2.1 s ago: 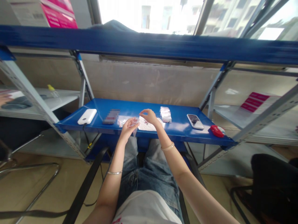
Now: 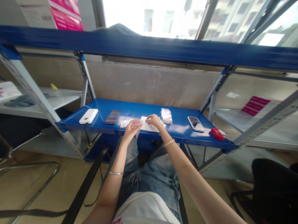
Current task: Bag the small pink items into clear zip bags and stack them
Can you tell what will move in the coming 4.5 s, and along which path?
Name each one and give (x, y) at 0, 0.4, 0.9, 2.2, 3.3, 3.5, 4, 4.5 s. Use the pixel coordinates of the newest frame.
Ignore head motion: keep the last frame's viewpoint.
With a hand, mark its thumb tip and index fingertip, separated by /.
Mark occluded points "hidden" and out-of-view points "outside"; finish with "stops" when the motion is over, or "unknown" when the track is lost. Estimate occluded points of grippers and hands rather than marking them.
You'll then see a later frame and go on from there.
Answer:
clear zip bag: (137, 128) (137, 127) (136, 127) (135, 127) (137, 128) (138, 125) (138, 127) (143, 126)
small pink item: hidden hidden hidden (151, 122) (149, 122) (146, 116) (140, 122) hidden
right hand: (147, 120)/(147, 121) (145, 115)/(146, 115) (146, 118)/(147, 118) (151, 122)/(153, 122) (150, 122)/(151, 123) (146, 117)/(147, 119) (143, 123)/(141, 124) (149, 122)/(149, 119)

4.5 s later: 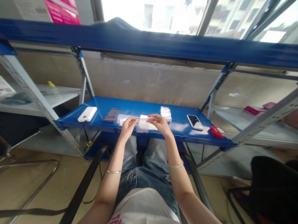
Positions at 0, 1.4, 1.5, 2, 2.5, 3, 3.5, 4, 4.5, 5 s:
clear zip bag: (142, 124) (149, 132) (149, 132) (149, 132) (149, 132) (150, 132) (149, 131) (165, 115) stops
clear zip bag: hidden hidden hidden hidden hidden hidden hidden (125, 120) (122, 121) (135, 117)
left hand: (138, 120)/(137, 121) (148, 126)/(148, 127) (149, 127)/(148, 127) (148, 126)/(148, 127) (148, 126)/(149, 127) (148, 125)/(148, 127) (146, 124)/(146, 127) (124, 123)/(121, 122) (122, 124)/(121, 123) (133, 119)/(133, 118)
right hand: (149, 120)/(148, 118) (152, 127)/(151, 127) (151, 127)/(150, 127) (150, 127)/(149, 127) (150, 126)/(149, 126) (150, 127)/(149, 127) (153, 126)/(148, 129) (169, 112)/(166, 114) (171, 113)/(173, 113) (147, 114)/(146, 118)

